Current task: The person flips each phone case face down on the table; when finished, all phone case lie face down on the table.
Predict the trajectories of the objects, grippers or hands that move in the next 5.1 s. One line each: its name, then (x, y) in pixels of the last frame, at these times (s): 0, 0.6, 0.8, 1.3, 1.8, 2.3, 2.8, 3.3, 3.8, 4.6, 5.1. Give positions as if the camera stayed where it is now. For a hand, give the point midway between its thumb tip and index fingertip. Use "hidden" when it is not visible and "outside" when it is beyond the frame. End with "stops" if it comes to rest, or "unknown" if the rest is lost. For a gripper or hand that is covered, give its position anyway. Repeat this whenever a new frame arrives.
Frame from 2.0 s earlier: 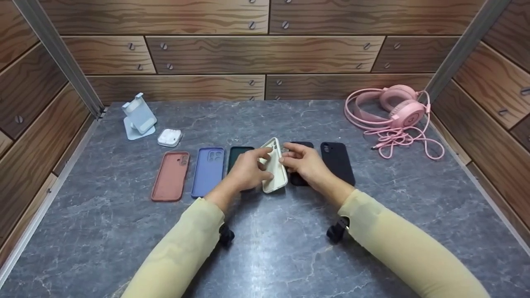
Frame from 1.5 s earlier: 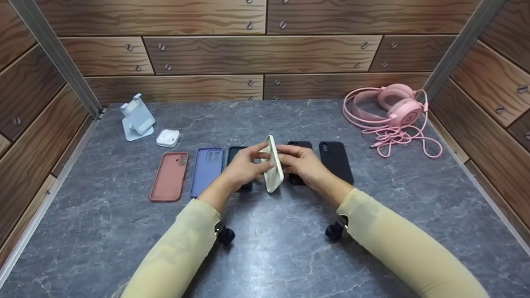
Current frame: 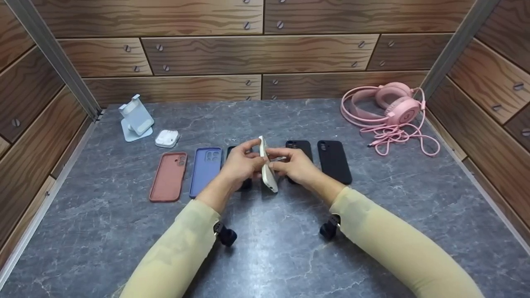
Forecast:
cream white phone case: (267, 165) (270, 160) (272, 157) (274, 157) (274, 158) (272, 159) (271, 160) (270, 162) stops
left hand: (272, 153) (271, 149) (271, 147) (271, 150) (270, 153) (269, 154) (268, 156) (268, 158) (268, 159) stops
right hand: (274, 161) (280, 156) (282, 154) (287, 154) (288, 153) (287, 155) (286, 156) (286, 156) stops

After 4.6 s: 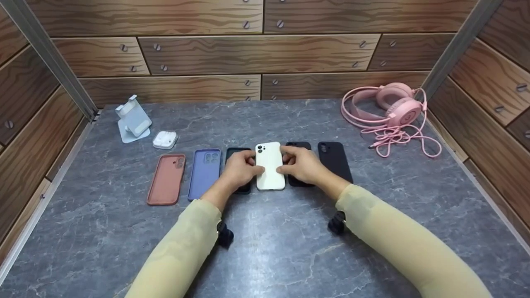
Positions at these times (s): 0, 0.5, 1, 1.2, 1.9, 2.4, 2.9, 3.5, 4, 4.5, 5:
left hand: (268, 165) (268, 165) (256, 156) (246, 156) (239, 161) (239, 160) (240, 161) (237, 161) (235, 161) (236, 158) (237, 156)
right hand: (286, 161) (287, 162) (287, 158) (279, 159) (258, 168) (257, 171) stops

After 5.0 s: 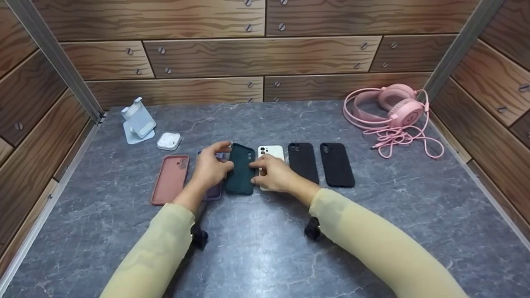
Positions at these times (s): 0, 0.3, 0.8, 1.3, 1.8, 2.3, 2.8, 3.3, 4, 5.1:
dark green phone case: (240, 169) (241, 168) (242, 168) (241, 168) (243, 168) (246, 167) (248, 168) (251, 167) (253, 166) (246, 161)
left hand: (239, 157) (241, 155) (242, 155) (241, 155) (244, 155) (251, 158) (256, 160) (259, 160) (260, 161) (247, 155)
right hand: (258, 176) (259, 176) (259, 174) (257, 160) (257, 157) (257, 155) (259, 154) (260, 154) (266, 154) (266, 153)

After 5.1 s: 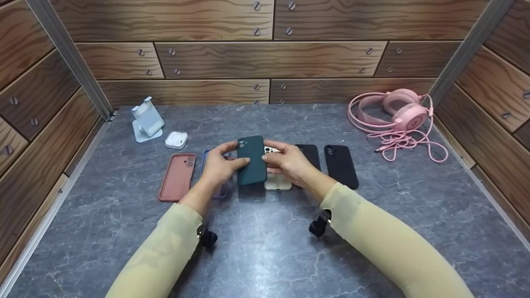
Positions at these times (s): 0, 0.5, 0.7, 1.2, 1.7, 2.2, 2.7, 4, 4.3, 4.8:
dark green phone case: (252, 161) (249, 161) (249, 162) (249, 164) (248, 165) (248, 166) stops
right hand: (271, 153) (269, 157) (268, 159) (268, 160) (267, 161) (267, 163) stops

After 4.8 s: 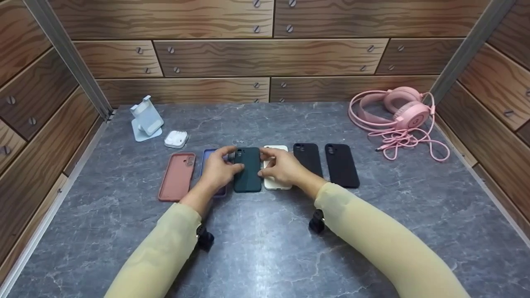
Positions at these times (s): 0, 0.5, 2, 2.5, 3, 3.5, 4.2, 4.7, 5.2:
left hand: (248, 160) (222, 156) (214, 169) (214, 169) (214, 169) (213, 169) (212, 165) (215, 161) (219, 160)
right hand: (267, 165) (261, 159) (234, 173) (233, 176) (232, 179) stops

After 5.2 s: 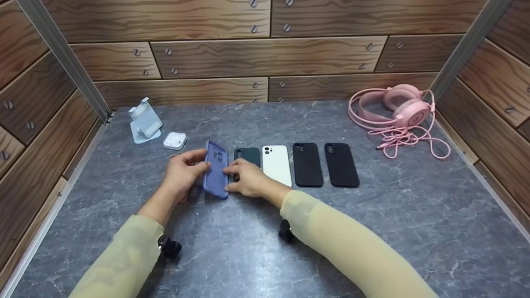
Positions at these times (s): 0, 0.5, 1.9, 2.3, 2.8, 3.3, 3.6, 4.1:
lavender blue phone case: (216, 170) (215, 169) (224, 169) (226, 170) (228, 169) (229, 169) (227, 165) (220, 163)
left hand: (218, 161) (218, 161) (231, 165) (234, 168) (234, 170) (234, 171) (231, 167) (222, 163)
right hand: (233, 182) (232, 175) (236, 156) (237, 157) stops

